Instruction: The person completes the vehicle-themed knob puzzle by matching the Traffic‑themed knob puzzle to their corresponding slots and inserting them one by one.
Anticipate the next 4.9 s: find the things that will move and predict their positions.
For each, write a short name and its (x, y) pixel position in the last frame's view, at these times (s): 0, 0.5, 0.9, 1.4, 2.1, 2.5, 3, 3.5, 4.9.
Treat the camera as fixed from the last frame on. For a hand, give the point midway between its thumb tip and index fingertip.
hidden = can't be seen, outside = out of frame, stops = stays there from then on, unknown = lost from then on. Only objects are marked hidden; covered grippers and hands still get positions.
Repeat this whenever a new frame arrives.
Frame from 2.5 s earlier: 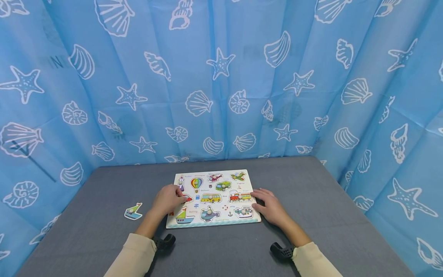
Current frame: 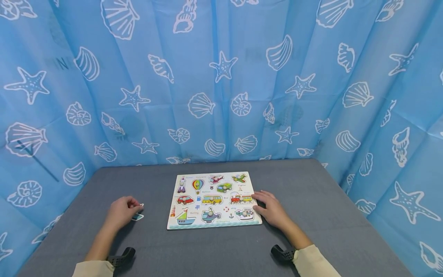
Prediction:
sailboat puzzle piece: (137, 214) (137, 214) (136, 213) (136, 213) (141, 212) (149, 209) (159, 209) (172, 216) (185, 218)
left hand: (144, 208) (138, 212) (138, 213) (139, 213) (143, 213) (151, 211) (162, 211) (175, 216) (188, 219)

